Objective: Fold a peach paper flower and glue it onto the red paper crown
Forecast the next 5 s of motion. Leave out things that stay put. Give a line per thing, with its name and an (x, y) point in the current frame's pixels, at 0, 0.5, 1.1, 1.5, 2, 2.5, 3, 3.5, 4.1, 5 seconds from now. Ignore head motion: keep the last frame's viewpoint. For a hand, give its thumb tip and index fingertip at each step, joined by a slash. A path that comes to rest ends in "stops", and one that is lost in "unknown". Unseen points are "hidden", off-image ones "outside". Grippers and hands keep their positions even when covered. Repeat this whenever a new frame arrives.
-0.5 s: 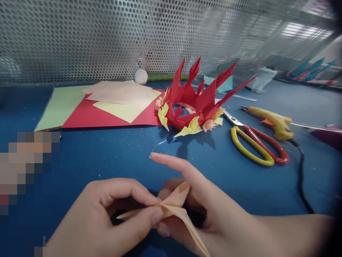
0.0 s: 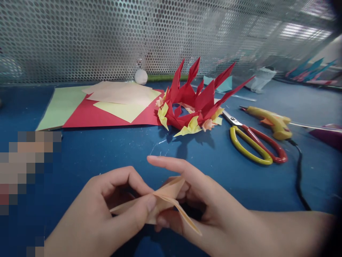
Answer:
folded peach origami paper: (161, 201) (159, 203) (155, 203) (154, 202) (153, 204) (156, 214) (161, 193) (162, 196) (147, 182) (155, 185)
right hand: (155, 214)/(144, 161) (154, 219)/(138, 170) (161, 228)/(132, 173) (159, 227)/(140, 156) (150, 220)/(157, 221) (155, 226)/(158, 232) (154, 189)/(169, 203) (154, 202)/(179, 217) (154, 195)/(164, 196) (159, 183)/(162, 176)

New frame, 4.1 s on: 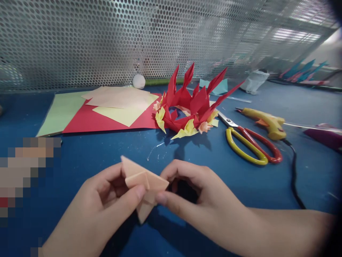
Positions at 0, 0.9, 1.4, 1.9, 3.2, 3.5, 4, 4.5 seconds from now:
folded peach origami paper: (145, 185) (152, 188) (153, 187) (153, 189) (148, 192) stops
left hand: (154, 188)/(145, 195) (157, 190)/(150, 209) (158, 192)/(154, 206) (157, 191)/(154, 202) (152, 195)/(155, 197) (156, 197)/(157, 205) (162, 193)/(156, 211) (163, 207)/(161, 205)
right hand: (151, 197)/(161, 198) (156, 185)/(159, 178) (159, 186)/(158, 179) (159, 190)/(162, 180) (157, 194)/(152, 190) (156, 197)/(151, 197) (147, 225)/(154, 190) (146, 213)/(166, 205)

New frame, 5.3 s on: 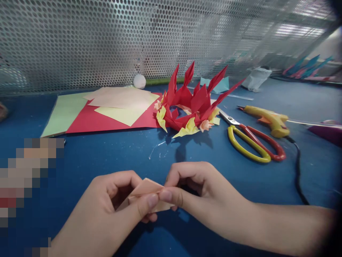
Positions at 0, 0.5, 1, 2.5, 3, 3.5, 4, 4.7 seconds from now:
folded peach origami paper: (149, 194) (153, 196) (151, 188) (152, 196) (153, 194) (154, 192) (160, 191) (156, 201)
left hand: (167, 189)/(148, 213) (155, 185)/(146, 167) (156, 183)/(139, 175) (156, 185)/(151, 188) (160, 192)/(148, 195) (165, 193)/(166, 195) (157, 190)/(154, 208) (162, 183)/(161, 179)
right hand: (146, 200)/(167, 205) (170, 178)/(167, 195) (154, 213)/(162, 177) (159, 199)/(165, 217) (152, 213)/(172, 183) (157, 197)/(164, 183) (157, 193)/(163, 200) (165, 185)/(164, 202)

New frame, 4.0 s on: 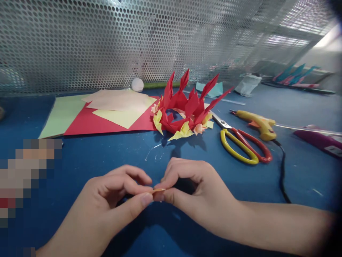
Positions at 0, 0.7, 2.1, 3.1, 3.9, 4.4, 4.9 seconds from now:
folded peach origami paper: (155, 191) (151, 201) (149, 188) (151, 201) (146, 223) (153, 185) (151, 189)
left hand: (152, 190)/(148, 207) (157, 184)/(156, 180) (160, 190)/(157, 196) (159, 191)/(153, 215) (155, 194)/(153, 211) (163, 194)/(162, 191) (158, 201)/(146, 211)
right hand: (152, 193)/(157, 199) (159, 186)/(158, 201) (154, 182)/(148, 173) (154, 199)/(162, 179) (152, 213)/(183, 231) (160, 177)/(169, 210) (154, 177)/(170, 199)

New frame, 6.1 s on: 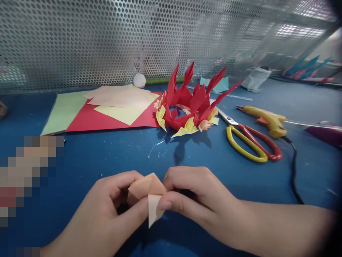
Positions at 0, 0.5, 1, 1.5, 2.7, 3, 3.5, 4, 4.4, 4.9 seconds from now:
folded peach origami paper: (150, 194) (149, 192) (153, 182) (154, 182) (161, 193) (159, 192) (158, 193) (163, 195) (162, 199) (164, 190)
left hand: (170, 197)/(154, 212) (165, 197)/(141, 211) (165, 202)/(161, 171) (159, 189)/(157, 158) (162, 195)/(165, 176) (163, 193)/(161, 174) (165, 199)/(160, 177) (173, 198)/(158, 182) (178, 228)/(158, 195) (163, 185)/(151, 177)
right hand: (153, 201)/(176, 211) (149, 191)/(178, 214) (156, 185)/(174, 211) (154, 189)/(173, 214) (147, 206)/(169, 205) (153, 191)/(157, 171) (164, 186)/(154, 185) (164, 190)/(158, 180) (157, 201)/(156, 199) (173, 195)/(151, 193)

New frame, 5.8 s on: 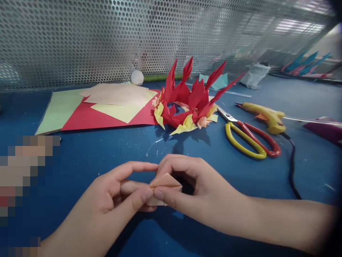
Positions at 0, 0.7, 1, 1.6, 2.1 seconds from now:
folded peach origami paper: (164, 188) (162, 185) (162, 190) (151, 176) (147, 173)
left hand: (162, 182)/(158, 170) (160, 186)/(151, 166) (161, 190)/(155, 168) (151, 177)/(134, 189) (154, 180)/(147, 181)
right hand: (149, 195)/(163, 197) (147, 188)/(154, 194) (149, 194)/(164, 198) (154, 179)/(155, 155) (154, 190)/(155, 181)

